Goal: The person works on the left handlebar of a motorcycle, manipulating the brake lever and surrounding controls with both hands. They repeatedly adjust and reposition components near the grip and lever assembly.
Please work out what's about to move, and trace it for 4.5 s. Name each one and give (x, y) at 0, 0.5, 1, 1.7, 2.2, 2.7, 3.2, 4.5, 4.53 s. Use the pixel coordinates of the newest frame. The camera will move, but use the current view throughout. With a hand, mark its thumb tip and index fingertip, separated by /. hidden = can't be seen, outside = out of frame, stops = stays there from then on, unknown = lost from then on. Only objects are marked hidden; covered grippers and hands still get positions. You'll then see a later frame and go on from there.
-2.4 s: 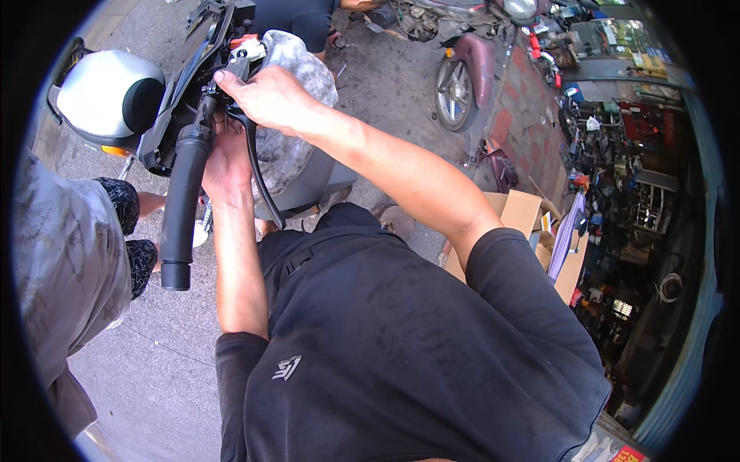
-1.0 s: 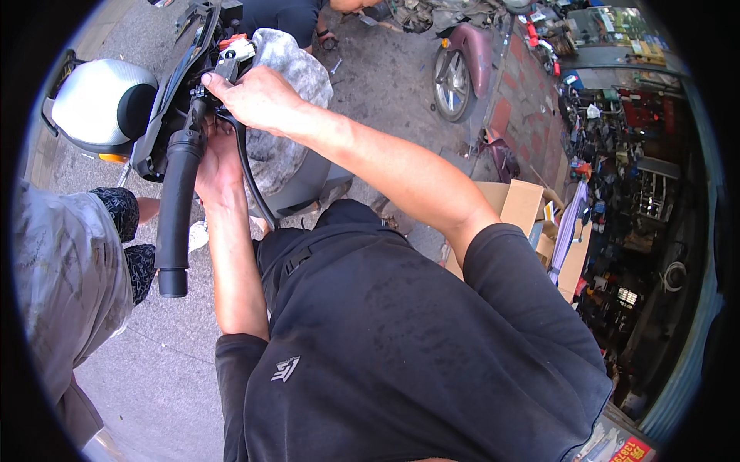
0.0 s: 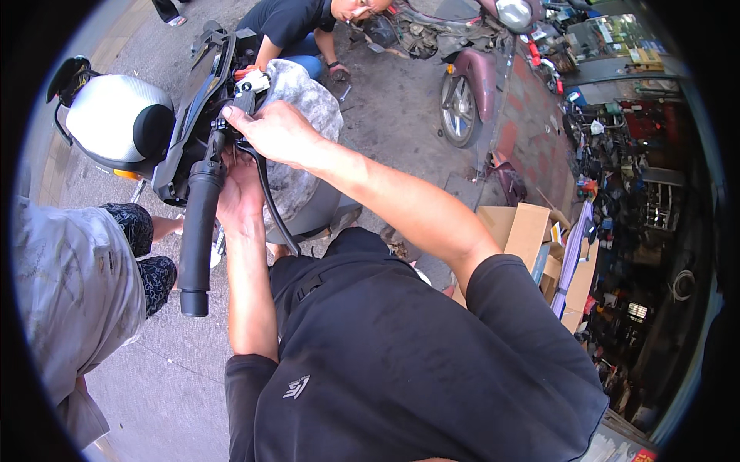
left hand: (204, 159)/(215, 139) (199, 156)/(212, 135) (200, 155)/(212, 134) (201, 156)/(216, 134) (206, 159)/(217, 139) (200, 158)/(215, 138) (196, 156)/(207, 138) (198, 136)/(198, 120) (201, 132)/(202, 117)
right hand: (229, 112)/(258, 145) (228, 113)/(255, 143) (227, 114)/(253, 143) (228, 115)/(255, 145) (230, 114)/(261, 148) (228, 111)/(261, 144) (223, 109)/(259, 143) (214, 96)/(222, 117) (216, 95)/(225, 117)

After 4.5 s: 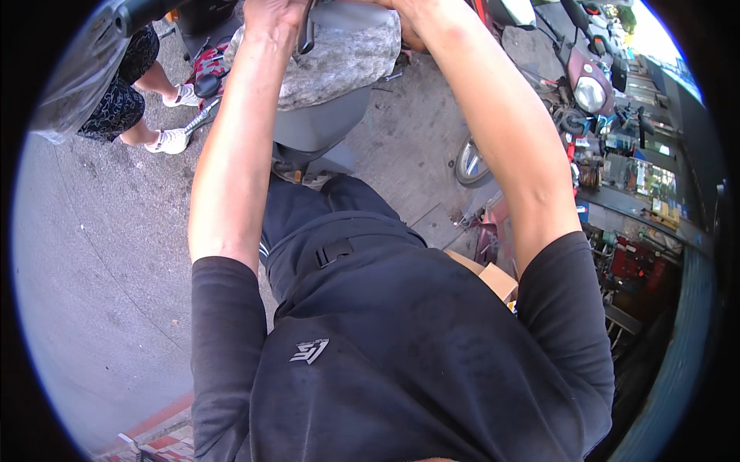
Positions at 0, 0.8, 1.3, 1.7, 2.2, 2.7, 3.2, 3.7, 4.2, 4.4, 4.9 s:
black brake lever assembly: (309, 12) outside outside outside outside outside outside outside outside outside outside

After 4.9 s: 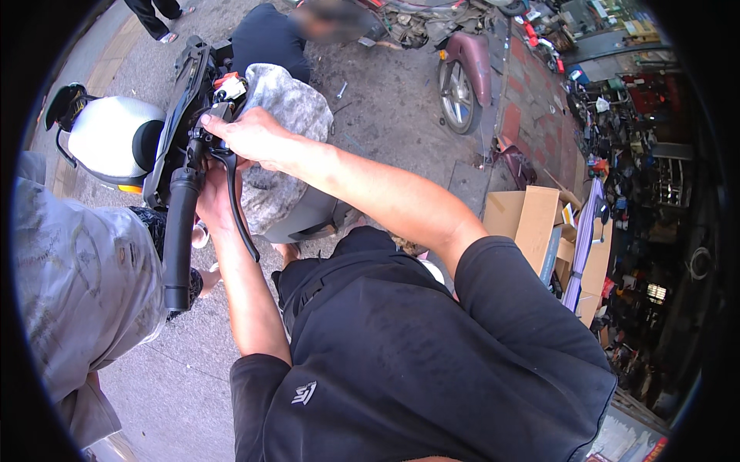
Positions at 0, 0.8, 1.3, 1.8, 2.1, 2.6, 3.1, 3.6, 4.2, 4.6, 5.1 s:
black brake lever assembly: (225, 158) (225, 165) (227, 165) (227, 163) (227, 164) (234, 155) (238, 151) (226, 129) (224, 130) (235, 143) (234, 146)
left hand: (184, 163)/(195, 144) (186, 177)/(193, 158) (180, 175)/(195, 155) (181, 172)/(195, 154) (184, 175)/(201, 153) (201, 169)/(212, 149) (208, 156)/(214, 142) (212, 151)/(215, 138) (206, 148)/(207, 137) (206, 152)/(212, 138) (201, 158)/(208, 142)
right hand: (206, 121)/(222, 147) (201, 132)/(214, 155) (201, 134)/(214, 156) (202, 134)/(216, 158) (186, 145)/(214, 163) (184, 145)/(218, 161) (192, 144)/(218, 147) (200, 136)/(223, 141) (201, 134)/(222, 140) (196, 140)/(220, 143) (197, 140)/(217, 148)

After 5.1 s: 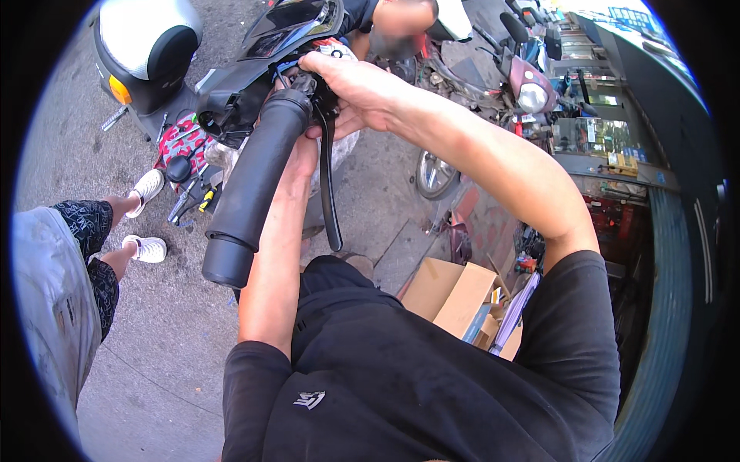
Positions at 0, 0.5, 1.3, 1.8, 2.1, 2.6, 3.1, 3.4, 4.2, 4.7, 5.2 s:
left hand: (275, 90)/(291, 79) (275, 77)/(290, 76) (277, 79)/(292, 73) (278, 75)/(295, 72) (280, 81)/(297, 74) (269, 89)/(293, 79) (277, 90)/(293, 78) (274, 82)/(295, 74) (267, 89)/(288, 76) (274, 75)/(294, 71) (280, 85)/(294, 82)

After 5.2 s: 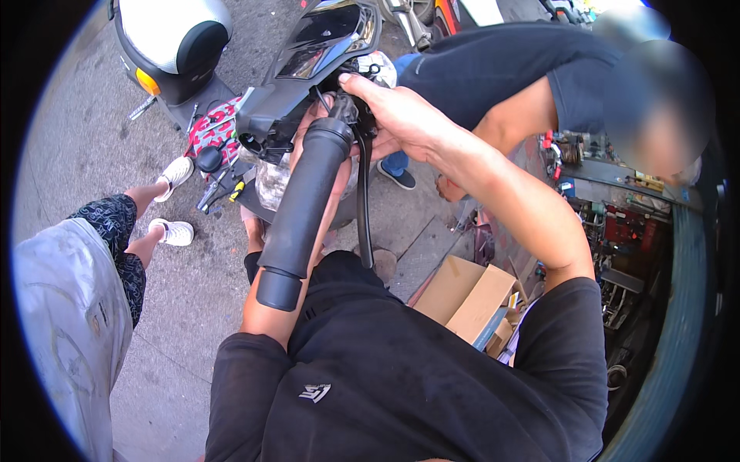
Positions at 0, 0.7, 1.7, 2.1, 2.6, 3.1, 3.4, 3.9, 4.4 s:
black brake lever assembly: (364, 125) (389, 156) (405, 163) (400, 170) (400, 168) (399, 166) (399, 165) (401, 167) (390, 175)
left hand: (317, 102)/(332, 97) (346, 143)/(365, 135) (352, 150)/(375, 149) (346, 156)/(371, 152) (353, 153)/(366, 141) (344, 149)/(370, 138) (354, 150)/(367, 138) (352, 149)/(364, 136) (330, 137)/(356, 123)
right hand: (342, 78)/(339, 117) (371, 109)/(374, 155) (380, 116)/(381, 154) (376, 124)/(380, 165) (376, 123)/(380, 167) (376, 121)/(378, 164) (373, 121)/(378, 165) (380, 122)/(377, 163) (372, 124)/(370, 160)

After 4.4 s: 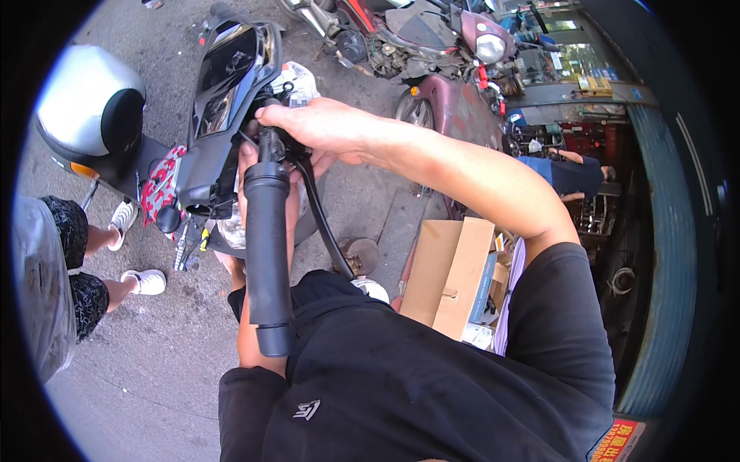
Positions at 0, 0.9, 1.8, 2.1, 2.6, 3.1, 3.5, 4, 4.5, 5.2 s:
black brake lever assembly: (298, 157) (267, 158) (276, 160) (276, 164) (276, 159) stops
left hand: (237, 146)/(258, 125) (228, 138)/(242, 122) (235, 141)/(241, 122) (235, 144)/(240, 125) (236, 138)/(244, 121) (230, 151)/(250, 131) (233, 151)/(254, 127) (235, 152)/(253, 129) (225, 152)/(245, 129) (224, 156)/(246, 132)
right hand: (253, 117)/(274, 151) (240, 113)/(242, 145) (253, 104)/(247, 142) (253, 113)/(251, 149) (255, 114)/(257, 139) (246, 115)/(252, 153) stops

